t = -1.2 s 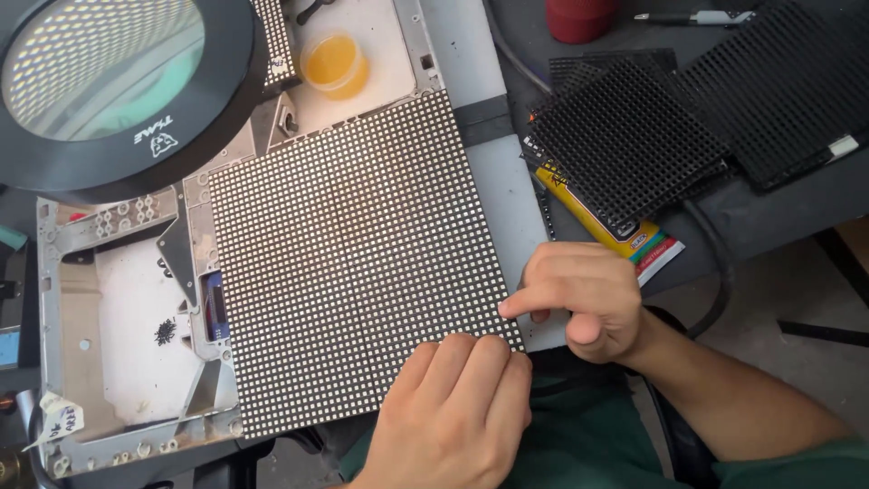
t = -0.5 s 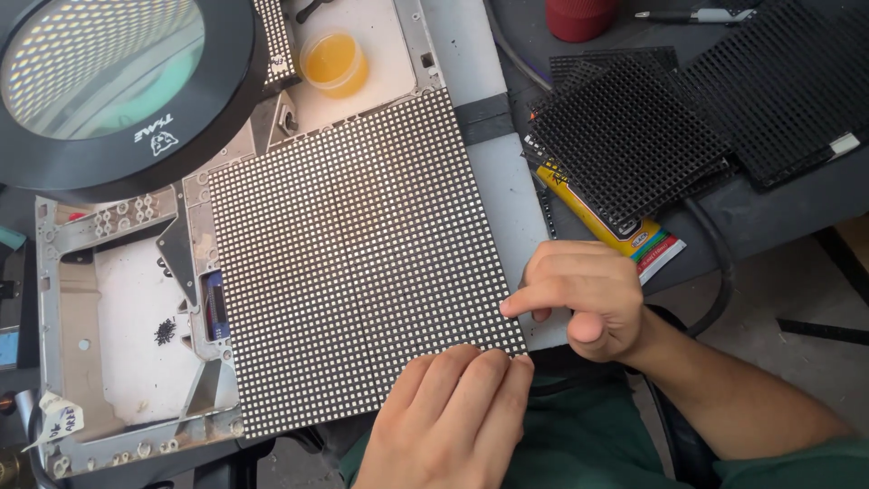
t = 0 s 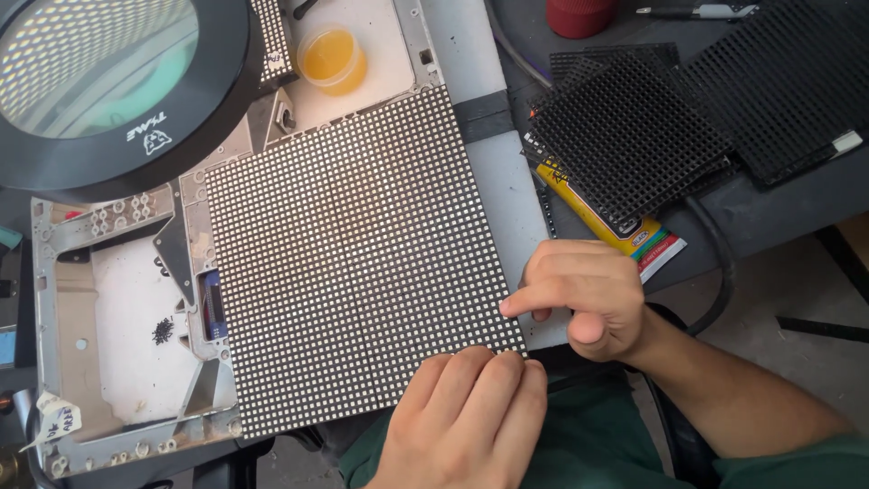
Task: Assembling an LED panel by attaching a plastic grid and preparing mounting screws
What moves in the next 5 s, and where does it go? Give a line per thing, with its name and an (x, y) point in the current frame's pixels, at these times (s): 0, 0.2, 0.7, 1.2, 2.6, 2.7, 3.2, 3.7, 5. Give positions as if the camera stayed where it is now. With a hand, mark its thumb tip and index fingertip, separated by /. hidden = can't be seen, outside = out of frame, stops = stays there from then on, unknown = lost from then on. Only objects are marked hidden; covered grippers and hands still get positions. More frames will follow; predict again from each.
left hand: (535, 358)/(532, 366) (533, 362)/(538, 364) (533, 379)/(539, 370) (538, 364)/(535, 371) (522, 372)/(555, 351) (568, 366)/(562, 345) (574, 344)/(574, 350) (598, 341)/(586, 358) (422, 385)/(434, 365)
right hand: (591, 332)/(507, 313) (598, 330)/(508, 312) (600, 331)/(511, 314) (600, 336)/(516, 317) (603, 333)/(554, 342) (599, 333)/(550, 338) (605, 330)/(558, 336) (607, 317)/(562, 333) (611, 316)/(554, 334)

